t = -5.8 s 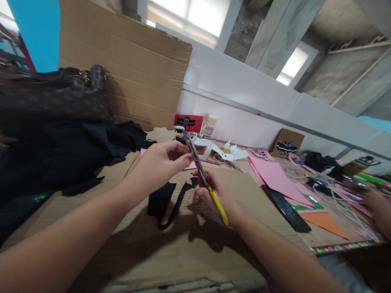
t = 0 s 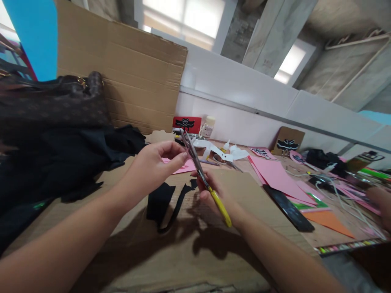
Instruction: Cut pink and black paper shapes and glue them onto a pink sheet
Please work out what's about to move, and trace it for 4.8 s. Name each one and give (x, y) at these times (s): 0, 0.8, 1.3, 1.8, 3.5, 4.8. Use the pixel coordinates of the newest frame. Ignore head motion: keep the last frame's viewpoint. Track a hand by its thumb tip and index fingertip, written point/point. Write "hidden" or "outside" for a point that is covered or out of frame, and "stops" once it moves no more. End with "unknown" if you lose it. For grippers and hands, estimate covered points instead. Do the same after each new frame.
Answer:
scissors with red and yellow handles: (204, 179) (202, 180) (202, 181) (201, 181) (203, 182) (222, 167)
small pink paper cutout: (188, 154) (186, 156) (187, 157) (186, 158) (188, 156) (200, 175)
left hand: (189, 155)/(184, 161) (190, 157)/(183, 163) (190, 158)/(185, 163) (189, 158)/(185, 162) (193, 157)/(185, 161) (205, 175)/(200, 180)
right hand: (195, 194)/(192, 178) (191, 194)/(189, 179) (194, 196)/(190, 179) (194, 197)/(190, 180) (194, 198)/(187, 180) (199, 179)/(206, 167)

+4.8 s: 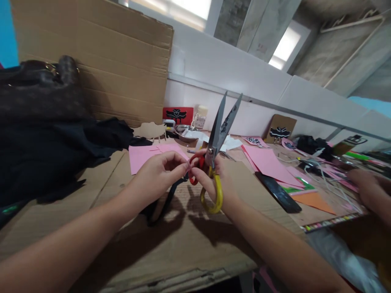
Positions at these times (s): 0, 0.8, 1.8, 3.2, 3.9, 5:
scissors with red and yellow handles: (212, 156) (211, 157) (209, 159) (193, 171) stops
small pink paper cutout: (189, 165) (190, 167) (189, 168) (176, 150) (174, 149) hidden
left hand: (193, 165)/(189, 170) (193, 165)/(191, 171) (189, 169)/(188, 173) (179, 146)/(174, 151) (179, 149)/(172, 154) unknown
right hand: (187, 169)/(195, 157) (190, 170)/(195, 159) (187, 172)/(194, 161) (180, 186)/(179, 173) stops

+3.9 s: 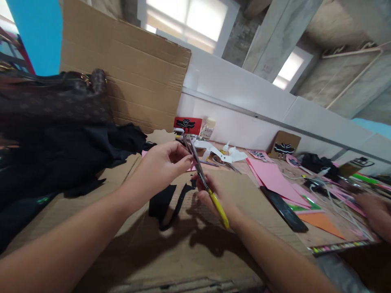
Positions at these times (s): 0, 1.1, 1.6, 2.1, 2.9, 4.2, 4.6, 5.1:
scissors with red and yellow handles: (203, 181) (203, 180) (203, 180) (203, 180) (203, 179) (217, 170) (227, 169) (226, 169)
small pink paper cutout: (192, 158) hidden hidden (192, 160) (192, 161) (199, 178) (207, 177) (203, 176)
right hand: (192, 193)/(193, 180) (194, 192)/(190, 178) (193, 192)/(191, 179) (192, 191)/(191, 179) (192, 191)/(192, 179) (197, 180)/(204, 170) (206, 176)/(211, 166) (205, 176)/(210, 166)

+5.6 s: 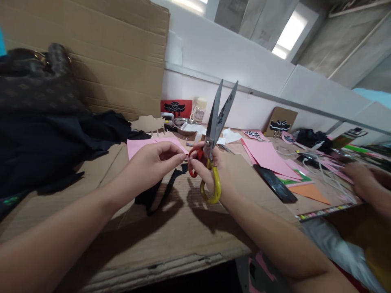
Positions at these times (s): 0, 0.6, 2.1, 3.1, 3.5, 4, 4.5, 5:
scissors with red and yellow handles: (210, 149) (208, 148) (207, 150) (210, 149) (211, 148) (210, 149) (198, 156) (190, 162)
small pink paper cutout: (188, 157) (186, 157) (188, 163) (189, 163) (189, 161) (189, 163) (177, 143) (173, 137)
left hand: (189, 155)/(186, 162) (187, 153)/(182, 161) (193, 164)/(188, 171) (194, 168)/(188, 172) (192, 164)/(191, 168) (191, 166)/(188, 172) (177, 143)/(174, 147) (175, 138)/(169, 146)
right hand: (188, 159)/(194, 149) (188, 160)/(191, 154) (188, 162)/(190, 153) (188, 162)/(192, 152) (187, 161)/(193, 151) (187, 163)/(192, 150) (186, 165)/(190, 166) (177, 176)/(178, 165)

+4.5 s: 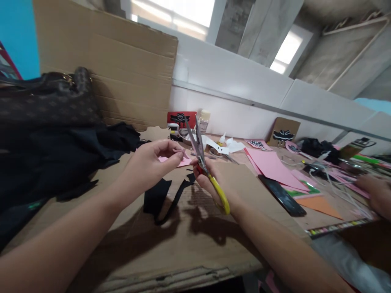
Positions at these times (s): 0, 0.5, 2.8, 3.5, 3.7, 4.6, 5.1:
scissors with red and yellow handles: (204, 167) (196, 172) stops
left hand: (185, 155)/(182, 158) (184, 150)/(178, 157) (190, 151)/(182, 154) (188, 153)/(181, 155) (189, 152)/(182, 155) (192, 151)/(182, 154) (193, 153)/(185, 157)
right hand: (194, 176)/(197, 176) (185, 186)/(185, 174) (186, 186)/(185, 174) (183, 185)/(185, 174) (184, 185)/(186, 175) stops

